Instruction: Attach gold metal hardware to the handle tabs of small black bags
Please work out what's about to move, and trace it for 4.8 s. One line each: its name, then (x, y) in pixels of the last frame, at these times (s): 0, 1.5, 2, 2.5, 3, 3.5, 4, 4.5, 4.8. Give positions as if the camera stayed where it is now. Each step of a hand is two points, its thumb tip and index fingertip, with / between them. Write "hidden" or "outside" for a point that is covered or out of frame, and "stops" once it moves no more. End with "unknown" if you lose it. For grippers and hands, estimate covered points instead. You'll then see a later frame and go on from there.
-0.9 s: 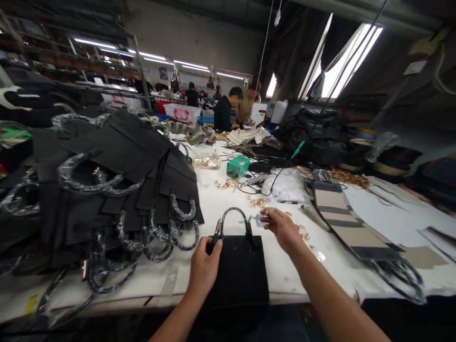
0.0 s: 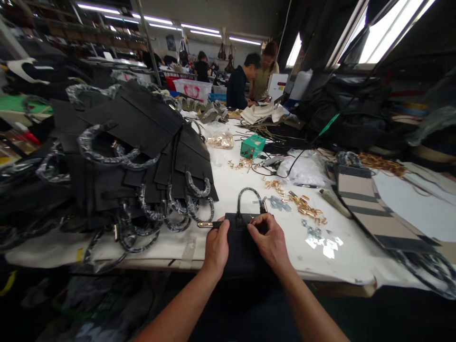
small black bag panel with wrapped handles: (241, 249) (237, 251) (243, 243) (253, 257) (255, 249) (255, 252) (254, 247) (247, 250) (256, 263)
gold metal loop fitting: (251, 221) (231, 226) (233, 228) hidden hidden hidden hidden hidden hidden
gold metal loop fitting: hidden hidden hidden hidden hidden (292, 195) (270, 219) stops
left hand: (228, 220)/(232, 218) (227, 227)/(233, 223) (227, 226)/(230, 224) (243, 227)/(237, 225) (244, 222)/(241, 223) (241, 222)/(238, 219) (238, 225)/(235, 222) (238, 229)/(235, 224) (240, 228)/(238, 225)
right hand: (251, 224)/(254, 223) (234, 232)/(231, 229) (236, 232)/(232, 231) (254, 234)/(252, 232) (289, 201)/(289, 198) (291, 198)/(285, 200) (274, 221)/(272, 212) (268, 216)/(264, 209) (274, 223)/(267, 211)

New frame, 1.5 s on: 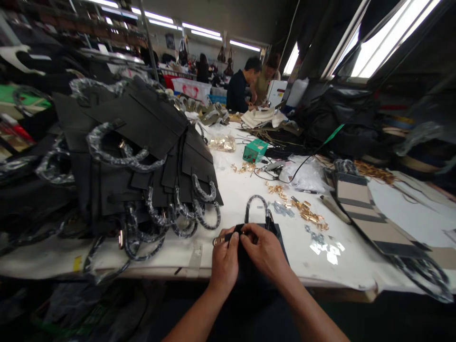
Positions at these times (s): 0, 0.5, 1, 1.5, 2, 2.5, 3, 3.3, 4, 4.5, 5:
small black bag panel with wrapped handles: (249, 258) (254, 250) (265, 265) (266, 256) (266, 259) (265, 254) (259, 257) (270, 271) (267, 263) (261, 259) (260, 258)
gold metal loop fitting: hidden hidden hidden hidden (299, 201) (280, 225) (281, 226) (281, 227) (286, 239) (283, 237) (279, 236)
left hand: (240, 234)/(244, 229) (238, 233)/(239, 230) (254, 233)/(247, 231) (255, 229)/(250, 229) (252, 229)/(247, 225) (249, 232)/(244, 228) stops
right hand: (245, 238)/(242, 236) (247, 239)/(243, 238) (267, 241)/(264, 239) (294, 207)/(294, 204) (298, 204)/(290, 206) (285, 228)/(281, 219) (279, 223)/(274, 215) (288, 230)/(279, 218) (290, 243)/(283, 236) (287, 240)/(284, 236) (280, 238)/(278, 236)

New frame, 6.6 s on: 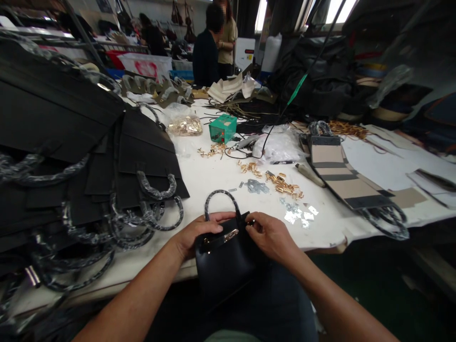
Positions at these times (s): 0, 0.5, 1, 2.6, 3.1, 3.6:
small black bag panel with wrapped handles: (229, 258) (229, 256) (227, 252) (229, 240) (227, 221) (228, 226)
gold metal loop fitting: (207, 242) (205, 242) (203, 241) (204, 224) stops
left hand: (222, 229)/(235, 216) (219, 230)/(234, 216) (220, 229)/(235, 218) (201, 207)/(206, 209) (196, 210)/(204, 210) (198, 214)/(206, 210)
right hand: (250, 227)/(247, 225) (249, 226)/(246, 216) (248, 233)/(245, 217) (247, 176)/(246, 174) (223, 152)/(222, 148) (223, 151)/(221, 154)

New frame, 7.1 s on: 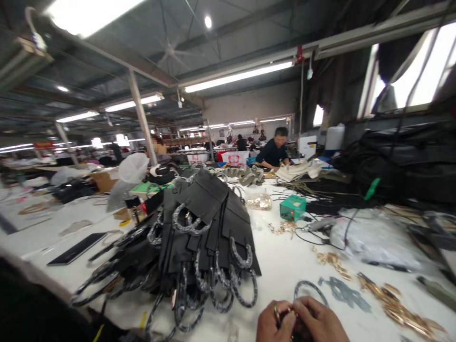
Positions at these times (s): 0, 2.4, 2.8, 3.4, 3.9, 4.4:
small black bag panel with wrapped handles: (302, 332) (302, 330) outside outside outside outside
gold metal loop fitting: hidden (291, 334) (281, 322) (283, 312) stops
left hand: (296, 315)/(299, 324) (298, 318)/(294, 326) (282, 304)/(285, 319) (285, 302)/(293, 316) stops

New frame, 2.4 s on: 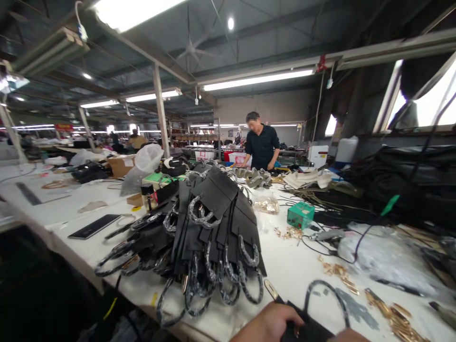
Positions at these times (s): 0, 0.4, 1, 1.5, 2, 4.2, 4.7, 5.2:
small black bag panel with wrapped handles: (308, 329) outside outside outside outside (295, 318) (295, 323) (294, 330)
gold metal loop fitting: (296, 332) (286, 320) (288, 310) (288, 310) (288, 309) (285, 320) (285, 318) (284, 315)
left hand: (304, 318)/(300, 324) (287, 303)/(290, 317) (291, 302)/(298, 315) (291, 301)/(299, 315) (291, 302)/(297, 314) (286, 312)/(285, 314) (286, 307)/(285, 314) (287, 309)/(288, 308)

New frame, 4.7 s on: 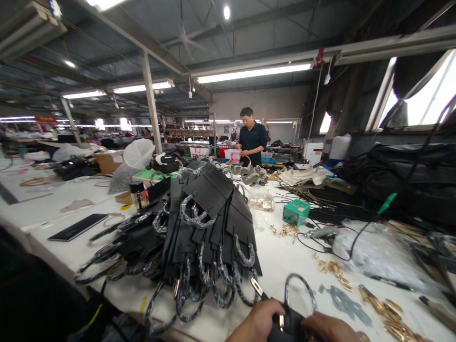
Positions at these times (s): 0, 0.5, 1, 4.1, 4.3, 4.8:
small black bag panel with wrapped handles: (292, 327) (292, 335) outside outside outside outside
gold metal loop fitting: (281, 322) (281, 320) (288, 318) (292, 336) (289, 324) (290, 321)
left hand: (283, 311)/(282, 317) (284, 313)/(285, 312) (289, 311)/(289, 313) (295, 322)/(292, 332) (294, 317)/(294, 324) (292, 315)/(294, 315)

